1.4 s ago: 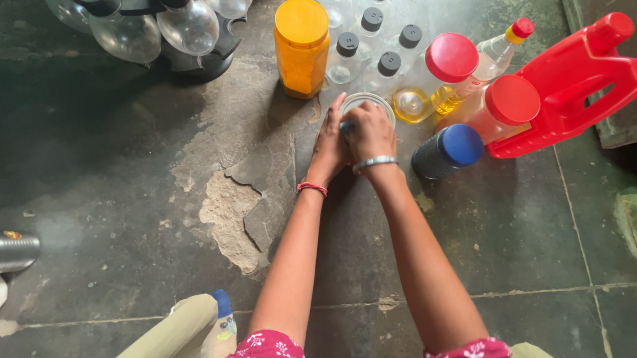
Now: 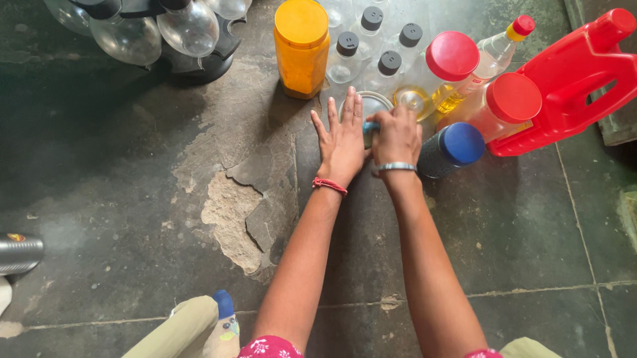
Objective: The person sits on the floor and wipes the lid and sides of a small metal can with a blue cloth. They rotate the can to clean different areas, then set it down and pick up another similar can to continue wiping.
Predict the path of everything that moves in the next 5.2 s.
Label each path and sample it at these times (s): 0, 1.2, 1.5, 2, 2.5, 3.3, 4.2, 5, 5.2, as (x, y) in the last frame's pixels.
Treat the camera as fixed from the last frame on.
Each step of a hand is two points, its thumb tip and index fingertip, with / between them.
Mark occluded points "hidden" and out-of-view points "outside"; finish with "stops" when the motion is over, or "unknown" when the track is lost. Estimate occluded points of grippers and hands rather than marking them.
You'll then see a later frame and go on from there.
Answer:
small labeled metal can with lid: (365, 119) (366, 118) (366, 119) (361, 121) (364, 120) (363, 121) (363, 119) (351, 124) (347, 126)
blue cloth: (369, 127) (375, 128) (376, 105) (350, 106) (380, 123) (373, 96) (388, 112) (362, 129) (374, 121)
left hand: (372, 147)/(356, 92) (376, 144)/(354, 92) (380, 150)/(351, 92) (378, 142)/(334, 98) (382, 146)/(337, 98) (384, 149)/(337, 99) (380, 135)/(343, 79) (353, 151)/(321, 96) (352, 150)/(317, 100)
right hand: (375, 132)/(369, 121) (379, 134)/(380, 121) (380, 110)/(380, 99) (358, 99)/(357, 96) (383, 125)/(382, 119) (378, 95)/(376, 92) (391, 116)/(391, 96) (368, 137)/(362, 120) (383, 127)/(373, 108)

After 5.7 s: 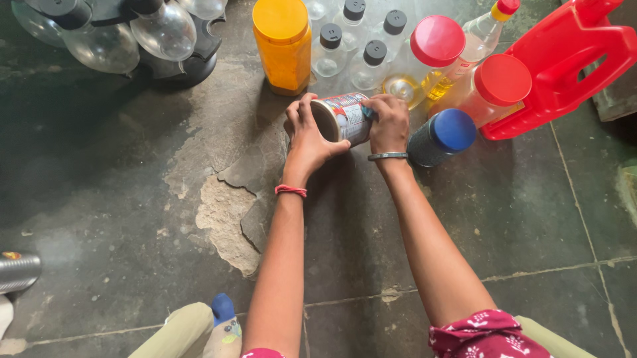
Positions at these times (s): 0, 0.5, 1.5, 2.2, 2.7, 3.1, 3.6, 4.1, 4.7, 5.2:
small labeled metal can with lid: (341, 119) (346, 122) (342, 118) (342, 120) (339, 120) (336, 125) (337, 118) (333, 112) (341, 124) (337, 134)
blue cloth: (367, 111) (371, 113) (367, 125) (369, 110) (359, 113) (348, 111) (350, 96) (360, 105) (366, 106) (338, 106)
left hand: (346, 147)/(310, 95) (346, 147)/(316, 93) (341, 144)/(314, 89) (340, 148)/(318, 91) (341, 149)/(317, 92) (340, 156)/(317, 94) (344, 150)/(313, 85) (349, 130)/(299, 88) (355, 149)/(307, 93) (352, 163)/(320, 97)
right hand: (375, 111)/(365, 99) (376, 110)/(367, 98) (368, 126)/(366, 115) (368, 110)/(371, 102) (357, 108)/(361, 95) (352, 104)/(348, 98) (354, 101)/(354, 79) (365, 107)/(361, 94) (372, 105)/(369, 96) (346, 100)/(339, 92)

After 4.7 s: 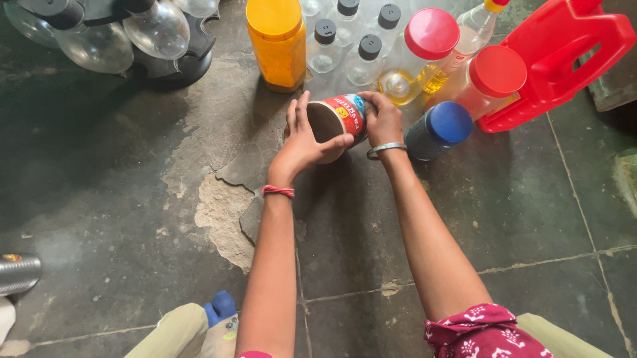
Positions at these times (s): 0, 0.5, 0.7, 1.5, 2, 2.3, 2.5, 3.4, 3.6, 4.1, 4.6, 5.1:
small labeled metal can with lid: (335, 122) (332, 132) (338, 129) (321, 115) (333, 119) (333, 116) (332, 122) (333, 105) (337, 111) (323, 115) (329, 120) (332, 117)
blue cloth: (359, 103) (332, 104) (358, 103) (344, 100) (341, 90) (343, 92) (333, 92) (359, 106) (339, 89) (341, 101) (348, 95) (341, 92)
left hand: (349, 146)/(301, 92) (346, 161)/(313, 95) (350, 163)/(301, 98) (340, 134)/(280, 94) (339, 151)/(315, 88) (338, 152)/(319, 85) (342, 154)/(314, 82) (343, 136)/(335, 70) (344, 141)/(334, 78) (339, 138)/(290, 84) (341, 144)/(292, 88) (343, 145)/(303, 84)
right hand: (366, 103)/(362, 93) (339, 98)/(332, 90) (363, 95)/(359, 86) (346, 93)/(345, 84) (347, 83)/(346, 76) (348, 91)/(348, 84) (339, 93)/(337, 87) (360, 102)/(361, 92) (347, 92)/(345, 81) (346, 97)/(341, 86) (351, 89)/(349, 83) (344, 86)/(341, 79)

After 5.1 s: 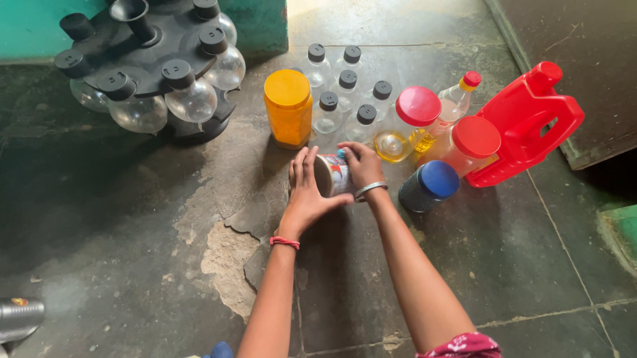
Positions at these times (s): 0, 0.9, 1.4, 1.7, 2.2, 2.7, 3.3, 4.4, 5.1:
small labeled metal can with lid: (333, 175) (347, 158) (350, 164) (346, 164) (350, 163) (350, 162) (350, 163) (361, 185) (345, 162)
blue cloth: (341, 154) (352, 143) (353, 156) (354, 164) (352, 173) (351, 182) (365, 164) (355, 154) (359, 127)
left hand: (344, 200)/(310, 147) (354, 173)/(341, 136) (356, 170)/(316, 153) (365, 179)/(318, 153) (372, 184)/(324, 150) (373, 180)/(323, 149) (374, 182)/(325, 150) (319, 183)/(364, 192) (323, 165)/(299, 166)
right hand: (344, 149)/(342, 143) (357, 158)/(352, 142) (348, 180)/(331, 163) (369, 174)/(351, 157) (350, 169)/(336, 160) (354, 180)/(355, 176) (367, 158)/(366, 155) (350, 162)/(351, 149) (357, 132)/(364, 121)

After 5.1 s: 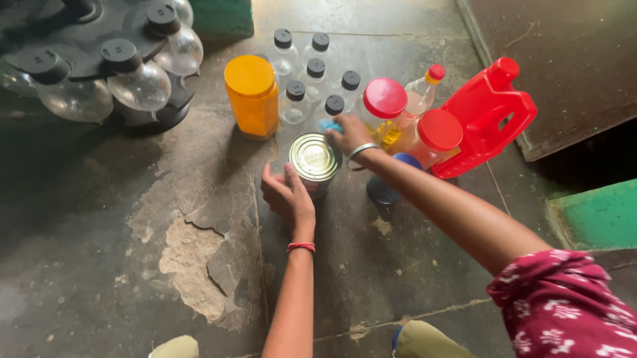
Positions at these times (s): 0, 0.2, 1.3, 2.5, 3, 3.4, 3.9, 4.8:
blue cloth: (329, 126) (335, 132) (325, 172) (306, 182) (305, 147) (337, 159) (330, 154) (326, 163)
left hand: (293, 166)/(269, 165) (330, 176)/(284, 156) (337, 187)/(283, 156) (336, 188)/(284, 156) stops
right hand: (328, 132)/(334, 121) (333, 140)/(339, 123) (326, 169)/(327, 168) (314, 187)/(316, 184) (312, 144)/(314, 144) (336, 167)/(338, 159) (333, 156)/(339, 154) (341, 173)/(322, 163)

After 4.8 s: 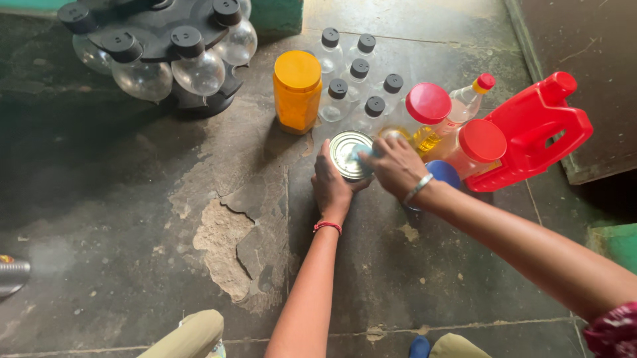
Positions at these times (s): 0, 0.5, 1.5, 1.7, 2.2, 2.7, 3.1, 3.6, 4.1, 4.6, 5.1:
small labeled metal can with lid: (351, 157) (345, 158) (350, 157) (350, 157) (350, 157) (351, 157) (349, 162) (349, 158) (357, 162) (364, 170) (358, 154)
blue cloth: (361, 153) (345, 133) (362, 160) (354, 160) (357, 162) (361, 165) (383, 136) (383, 151) (392, 158) (397, 170) (385, 164)
left hand: (371, 180)/(325, 141) (371, 178)/(321, 142) (371, 179)/(325, 141) (371, 179)/(325, 142) (371, 180)/(324, 141) (370, 179)/(325, 140) (344, 163)/(305, 147) (297, 157)/(313, 161) (340, 174)/(331, 155) (355, 181)/(326, 151) (361, 184)/(346, 136)
right hand: (375, 165)/(357, 152) (360, 151)/(342, 133) (379, 172)/(360, 161) (363, 172)/(345, 157) (375, 173)/(356, 164) (376, 178)/(359, 167) (387, 140)/(381, 125) (382, 133)/(377, 136) (394, 154)/(390, 147) (396, 164)/(391, 154) (383, 155)/(376, 144)

